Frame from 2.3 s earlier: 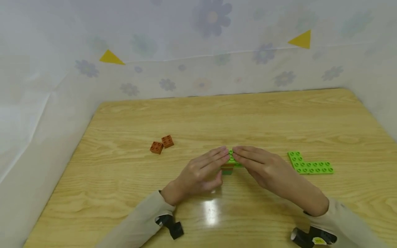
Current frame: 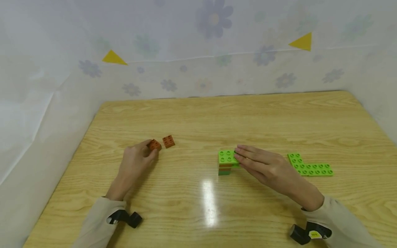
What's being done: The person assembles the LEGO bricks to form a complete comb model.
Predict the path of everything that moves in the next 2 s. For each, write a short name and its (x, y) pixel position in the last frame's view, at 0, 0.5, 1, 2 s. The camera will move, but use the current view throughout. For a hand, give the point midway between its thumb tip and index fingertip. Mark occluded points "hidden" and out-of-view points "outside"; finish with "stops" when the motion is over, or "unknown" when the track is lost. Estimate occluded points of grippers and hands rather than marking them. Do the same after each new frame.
brown 2x2 LEGO brick: (154, 146) (165, 142) (178, 142) (195, 144)
left hand: (156, 145) (167, 143) (180, 143) (198, 146)

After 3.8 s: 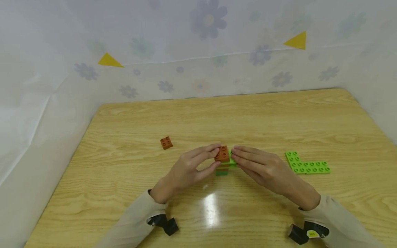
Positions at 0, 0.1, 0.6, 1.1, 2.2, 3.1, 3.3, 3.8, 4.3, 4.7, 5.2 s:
lime green 2x4 LEGO plate: (317, 167) (317, 167) (317, 167) (317, 167) (317, 167) (317, 167) (317, 167) (316, 167) (317, 165) (316, 161) (294, 150)
left hand: (222, 160) (222, 160) (223, 159) (220, 159) (228, 152) stops
right hand: (237, 162) (238, 162) (233, 161) (231, 161) (233, 160) (316, 168) (318, 169) (319, 170) (325, 169) (318, 161) (300, 152)

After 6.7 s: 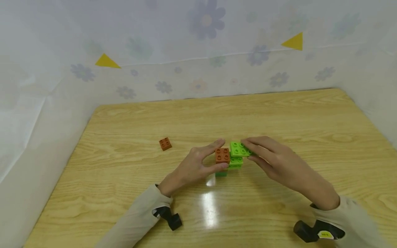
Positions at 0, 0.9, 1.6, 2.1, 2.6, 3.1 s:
lime green 2x4 LEGO plate: (244, 149) (230, 153) stops
left hand: (227, 153) (229, 158) (226, 158) (225, 162) (224, 160) (217, 151)
right hand: (247, 151) (234, 155) (234, 155) (233, 154) (234, 154) (237, 155)

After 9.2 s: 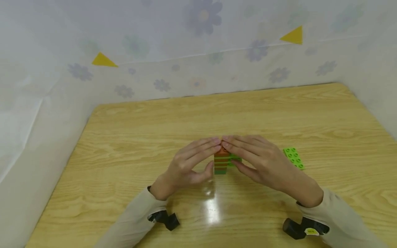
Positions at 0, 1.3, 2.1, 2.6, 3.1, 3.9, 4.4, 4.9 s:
lime green 2x4 LEGO plate: (294, 158) hidden (296, 160) (293, 159) (291, 156) (284, 149) (278, 146) (269, 141)
left hand: (218, 154) (225, 148) (227, 150) stops
right hand: (229, 154) (247, 151) (292, 162) (295, 163) (293, 158) (286, 153) (280, 150) (272, 145)

